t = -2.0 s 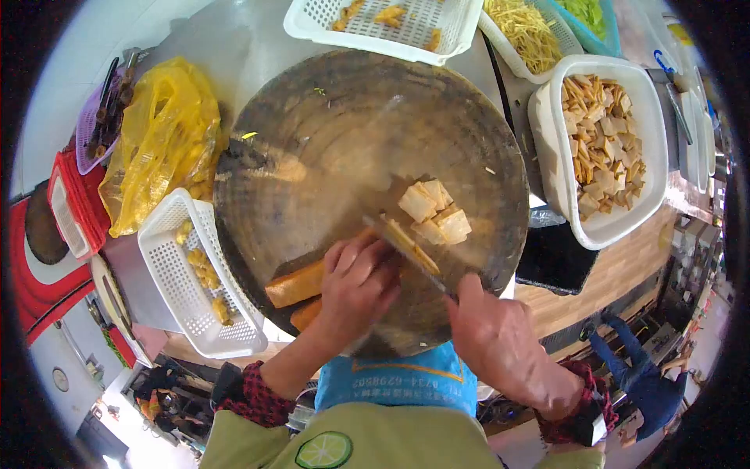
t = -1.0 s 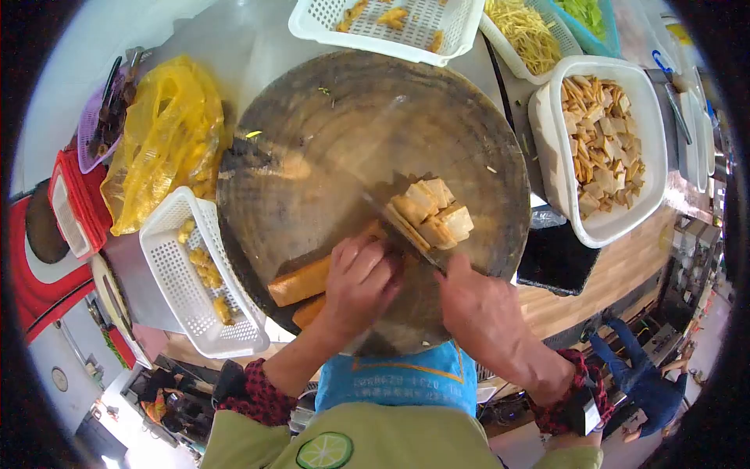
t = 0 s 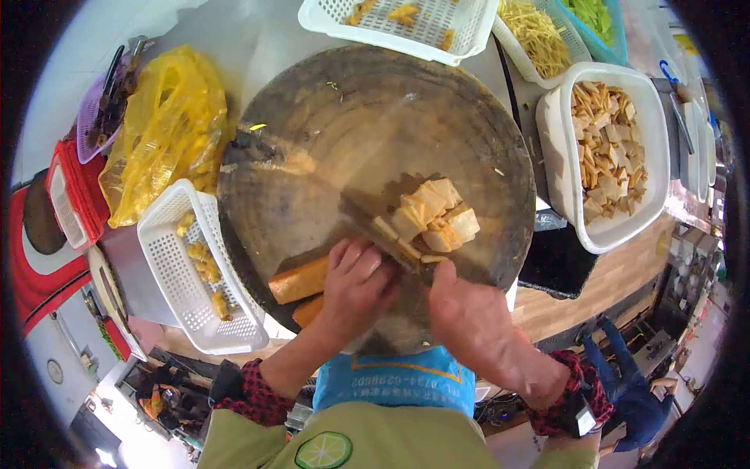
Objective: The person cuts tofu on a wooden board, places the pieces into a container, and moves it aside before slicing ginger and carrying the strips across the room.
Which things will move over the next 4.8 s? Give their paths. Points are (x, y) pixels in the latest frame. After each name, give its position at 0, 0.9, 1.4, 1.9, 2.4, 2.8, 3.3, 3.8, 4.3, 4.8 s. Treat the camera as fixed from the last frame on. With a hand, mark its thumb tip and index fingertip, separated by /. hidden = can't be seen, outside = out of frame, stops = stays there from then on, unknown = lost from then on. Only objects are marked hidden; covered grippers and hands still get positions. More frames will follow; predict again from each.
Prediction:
steel cleaver: (381, 233) (401, 269) (397, 278) (411, 267) (397, 259) (373, 248) (438, 212) (429, 239) (415, 281) (416, 250)
long strips of brown tofu: (322, 278) (320, 280) (319, 281) (318, 282) (318, 283) (317, 284) (346, 276) (363, 272) (342, 278) (343, 276)
heap of tofu slices: (437, 216) (437, 216) (437, 216) (437, 216) (437, 216) (437, 216) (467, 197) (455, 211) stops
left hand: (395, 279)/(394, 266) (391, 280)/(393, 266) (387, 287)/(389, 270) (386, 287)/(385, 273) (384, 287)/(385, 270) (383, 283)/(384, 270) (367, 298)/(359, 247) (406, 287)/(402, 247) (398, 288)/(400, 264) (404, 279)/(403, 258)
right hand: (429, 292)/(446, 289) (461, 326)/(467, 320) (443, 327)/(464, 324) (455, 321)/(462, 314) (435, 309)/(456, 308) (414, 299)/(431, 298) (473, 269)/(490, 265) (464, 298)/(475, 291) (481, 329)/(484, 329) (469, 305)/(483, 299)

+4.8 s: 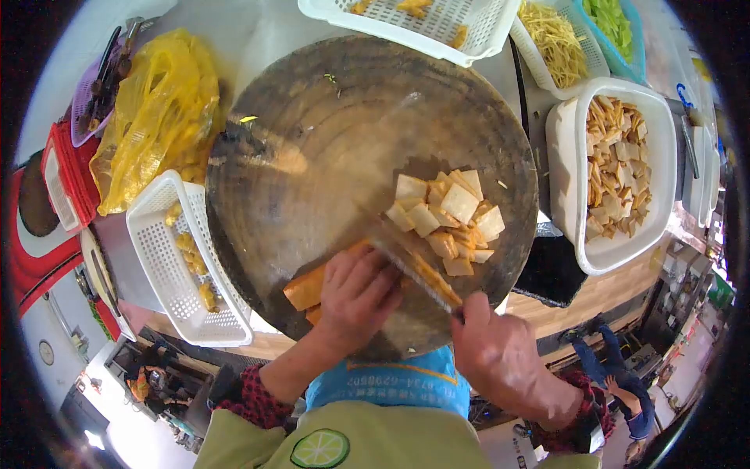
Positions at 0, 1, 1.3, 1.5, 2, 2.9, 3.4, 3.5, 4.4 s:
steel cleaver: (408, 263) (408, 249) (388, 270) (401, 245) (392, 256) (382, 277) (387, 294) (369, 271) (381, 301)
long strips of brown tofu: (330, 284) (331, 283) (320, 286) (326, 283) (324, 286) (311, 291) stops
left hand: (394, 290)/(393, 269) (391, 289)/(390, 274) (383, 294)/(384, 278) (388, 289)/(387, 273) (387, 295)/(388, 278) (377, 295)/(376, 282) (372, 303)/(374, 286) (372, 304)/(371, 287) (366, 312)/(367, 296)
right hand: (458, 324)/(473, 320) (440, 310)/(460, 309) (444, 335)/(449, 331) (442, 307)/(450, 305) (421, 308)/(437, 307) (420, 335)/(438, 333) (429, 352)/(448, 349) (415, 334)/(433, 331) (420, 348)/(441, 345)

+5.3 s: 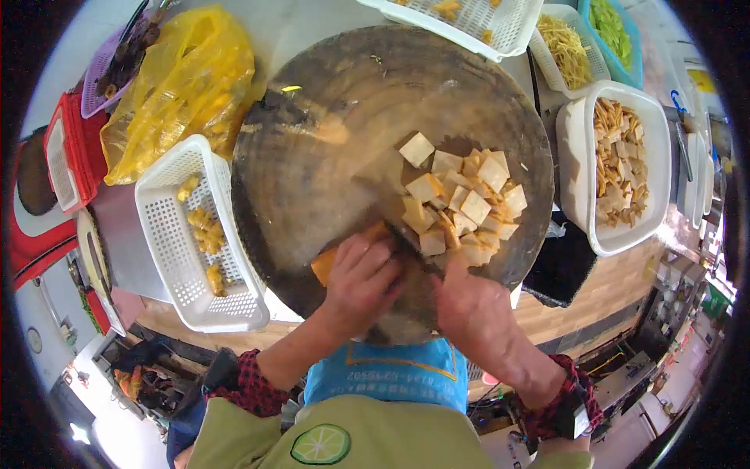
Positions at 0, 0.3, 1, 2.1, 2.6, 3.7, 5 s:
steel cleaver: (408, 243) (413, 270) (383, 236) (378, 245) (386, 270) (386, 283) (358, 259)
left hand: (399, 278)/(401, 262) (394, 283)/(398, 264) (391, 279)/(394, 264) (385, 284)/(387, 267) (379, 287)/(381, 272) (372, 290)/(373, 272) (370, 288)/(369, 273)
right hand: (446, 296)/(452, 289) (449, 328)/(469, 323) (427, 304)/(443, 299) (430, 310)/(435, 306) (422, 328)/(442, 327) (419, 339)/(437, 338) (395, 307)/(412, 308)

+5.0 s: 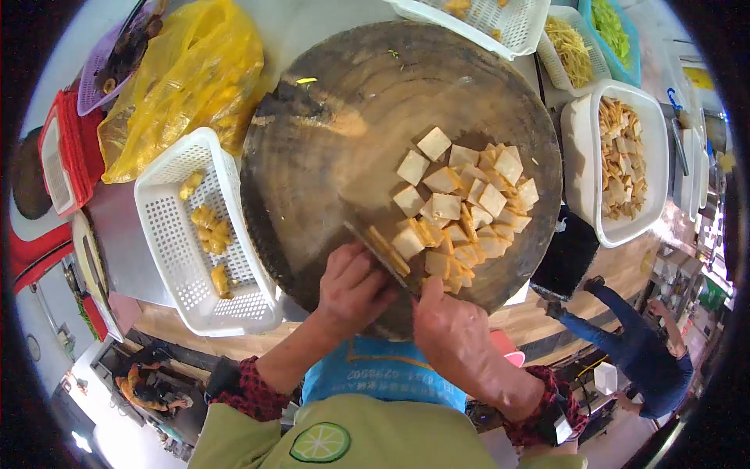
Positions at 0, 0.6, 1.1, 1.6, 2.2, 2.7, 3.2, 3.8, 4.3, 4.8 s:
steel cleaver: (377, 254) (431, 238) (403, 285) (400, 285) (402, 285) (405, 293) (414, 286) (403, 262) (388, 260) (367, 253)
long strips of brown tofu: (359, 270) (379, 271) (369, 278) (368, 277) (370, 274) (372, 274) (374, 269) (374, 266) (369, 269) (362, 269)
left hand: (388, 283)/(389, 268) (389, 290)/(372, 251) (389, 298)/(391, 274) (395, 298)/(393, 270) (393, 288)/(392, 272) (394, 288)/(390, 272) (387, 292)/(387, 279) (386, 287)/(385, 275) (386, 292)/(383, 278) (384, 291)/(380, 279)
right hand: (416, 302)/(434, 302) (449, 300)/(463, 292) (450, 348)/(456, 343) (452, 352)/(457, 346) (449, 345)/(459, 340) (445, 338)/(457, 335) (444, 335)/(459, 331) (428, 316)/(446, 314) (420, 316)/(437, 313) (417, 314)/(428, 309)

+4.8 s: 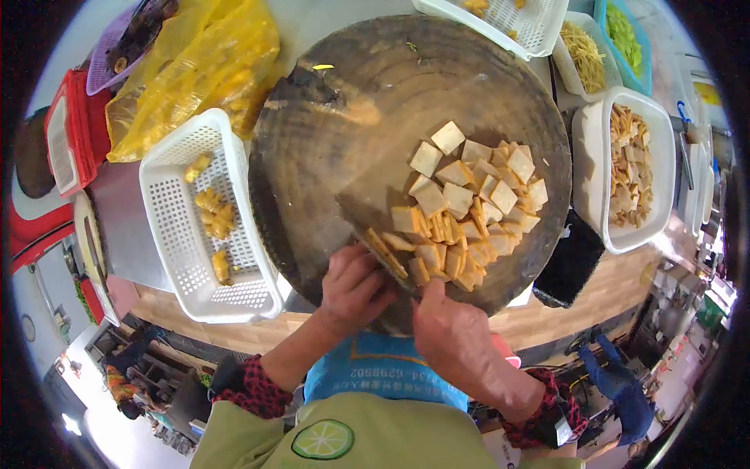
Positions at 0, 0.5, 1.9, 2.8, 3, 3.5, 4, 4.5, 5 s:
steel cleaver: (375, 244) (397, 300) (407, 287) (402, 303) (391, 304) (361, 254) (391, 286) (397, 259) (396, 291)
long strips of brown tofu: (369, 260) (369, 270) (369, 266) (365, 268) (362, 276) (361, 269) stops
left hand: (389, 284)/(387, 271) (378, 292)/(382, 278) (380, 288)/(377, 275) (369, 295)/(369, 284) (372, 294)/(370, 278) (372, 289)/(372, 274) (374, 288)/(370, 277) (370, 286)/(368, 275) (365, 286)/(366, 274)
right hand: (422, 308)/(434, 304) (435, 350)/(451, 346) (431, 339)/(450, 339) (425, 356)/(441, 353) (420, 358)/(438, 352) (399, 315)/(418, 312) (422, 353)/(439, 348) (407, 313)/(427, 313) (418, 347)/(435, 342)

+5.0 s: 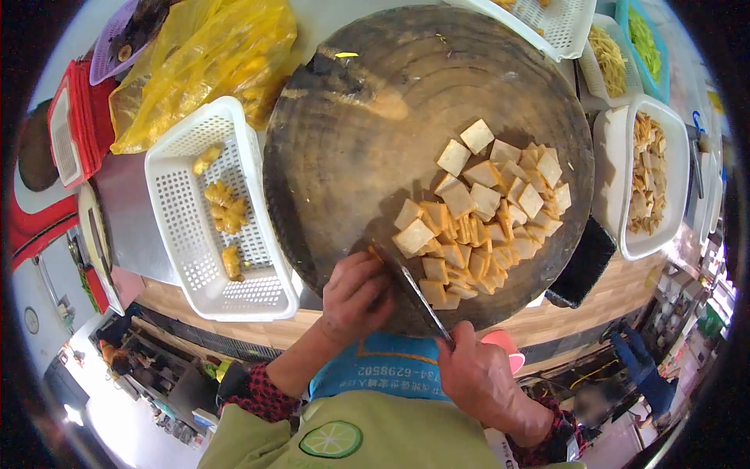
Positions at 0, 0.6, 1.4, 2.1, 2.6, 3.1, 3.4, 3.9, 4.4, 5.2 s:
steel cleaver: (417, 293) (381, 235) (524, 226) (484, 242) (611, 247) (698, 218) (625, 249) (534, 201) (632, 184) (674, 210)
heap of tofu slices: (491, 215) (491, 215) (491, 215) (501, 235) (661, 255) hidden hidden hidden hidden hidden
smaller heap of tofu slices: hidden hidden hidden hidden (509, 178) (509, 178) (509, 178) (535, 173) (638, 178) hidden
left hand: (385, 287)/(388, 276) (388, 283)/(384, 275) (397, 275)/(448, 271) (508, 291)/(490, 224) (646, 301)/(661, 233) (665, 210)/(681, 183) (489, 166)/(474, 112) (569, 220)/(570, 146) (660, 219)/(678, 162) (573, 121)/(580, 109)
right hand: (438, 351)/(456, 346) (399, 286)/(422, 284) (519, 297)/(508, 295) (477, 304)/(474, 303) (586, 317)/(588, 294) (686, 260)/(687, 260) (620, 299)/(614, 295) (536, 249)/(532, 251) (616, 266)/(606, 266) (667, 261)/(662, 256)

